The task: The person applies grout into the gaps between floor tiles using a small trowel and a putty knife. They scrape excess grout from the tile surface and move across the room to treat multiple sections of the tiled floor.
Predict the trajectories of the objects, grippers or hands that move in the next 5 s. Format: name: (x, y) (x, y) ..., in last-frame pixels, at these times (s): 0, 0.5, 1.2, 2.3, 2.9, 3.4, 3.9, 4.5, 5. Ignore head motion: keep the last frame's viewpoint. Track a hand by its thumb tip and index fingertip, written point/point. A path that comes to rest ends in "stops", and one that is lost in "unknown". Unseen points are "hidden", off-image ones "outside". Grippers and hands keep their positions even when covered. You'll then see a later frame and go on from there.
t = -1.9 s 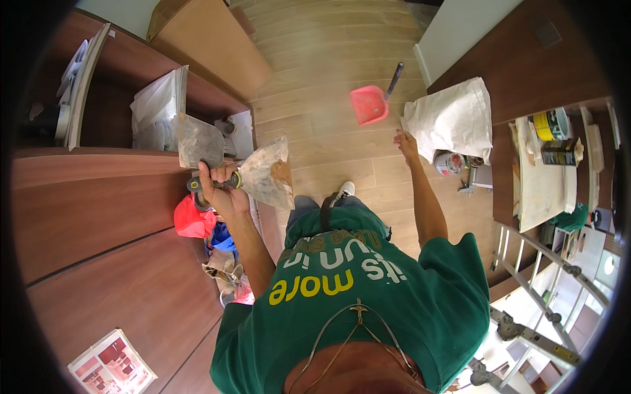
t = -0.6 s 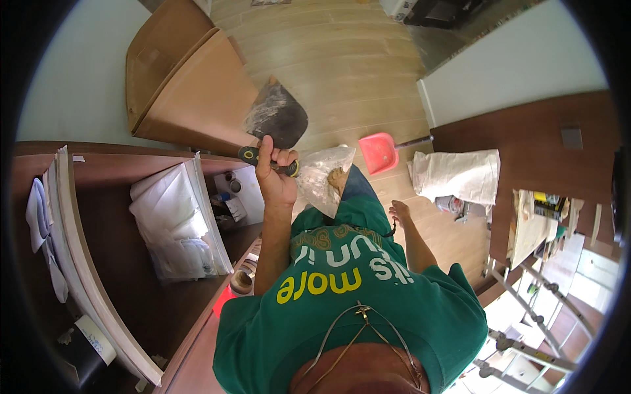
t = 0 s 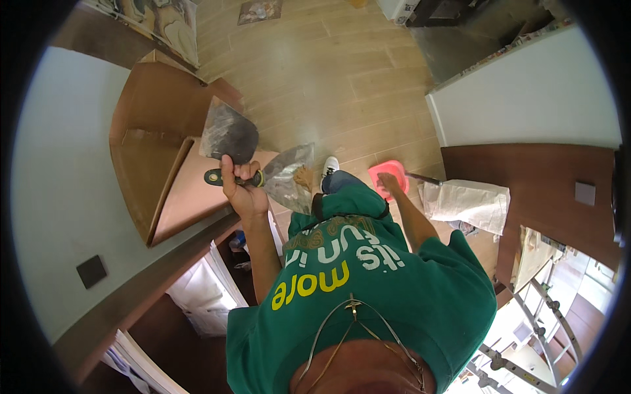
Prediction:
wide putty knife with black and yellow handle: (278, 178) (253, 73) outside outside outside outside outside outside outside
small flat metal scraper with dark grip: (229, 133) (211, 45) outside outside outside outside outside outside outside
straw broom with red handle: hidden outside outside outside outside outside outside (383, 9) (387, 12)
left hand: (222, 158)/(230, 171) (206, 60)/(212, 70) outside outside outside outside outside outside outside
right hand: (379, 174)/(377, 175) (379, 122)/(377, 124) (361, 77)/(360, 81) outside outside outside outside outside outside

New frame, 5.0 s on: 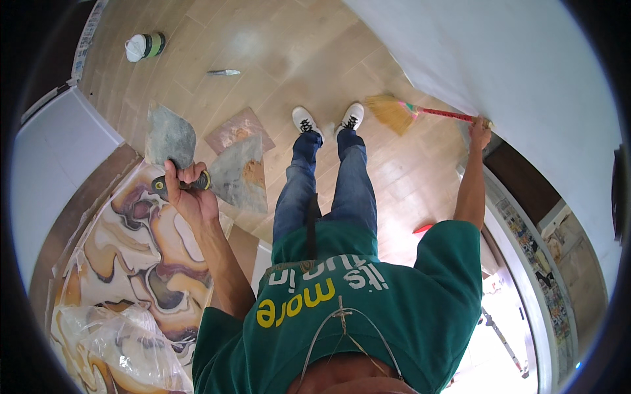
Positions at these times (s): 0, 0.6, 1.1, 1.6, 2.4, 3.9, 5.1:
wide putty knife with black and yellow handle: (226, 177) (321, 175) (348, 150) (208, 48) (296, 23) (209, 8) (210, 16)
small flat metal scraper with dark grip: (171, 138) (288, 119) (358, 85) (322, 29) (313, 40) (371, 80) (370, 67)
left hand: (165, 167)/(172, 174) (275, 142)/(275, 150) (330, 105)/(329, 111) (182, 21)/(188, 28) outside/(284, 2) outside (191, 1)/(191, 7)
right hand: (478, 115)/(475, 123) (359, 128)/(347, 112) (381, 95)/(377, 105) (321, 36)/(329, 29) (322, 48)/(310, 39) (374, 85)/(374, 80) (371, 74)/(372, 69)

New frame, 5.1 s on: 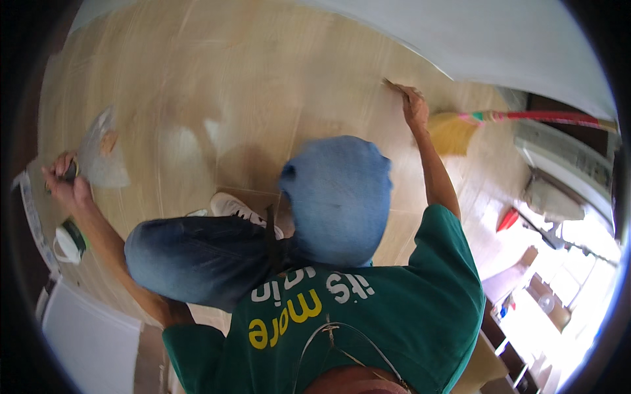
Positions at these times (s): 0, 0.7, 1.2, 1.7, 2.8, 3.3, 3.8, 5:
wide putty knife with black and yellow handle: (91, 161) (87, 186) (86, 204) (85, 202) stops
small flat metal scraper with dark grip: (393, 86) (254, 41) (258, 35) (267, 50) (249, 52) (259, 66) (258, 72) (258, 78)
left hand: (48, 164)/(56, 170) (41, 206)/(50, 209) (44, 225)/(52, 228) stops
right hand: (403, 97)/(398, 88) (270, 36)/(250, 37) (272, 31)/(253, 33) (276, 37)/(258, 42) (265, 47)/(246, 53) (272, 59)/(252, 68) (269, 61)/(250, 72) (266, 67)/(249, 76)

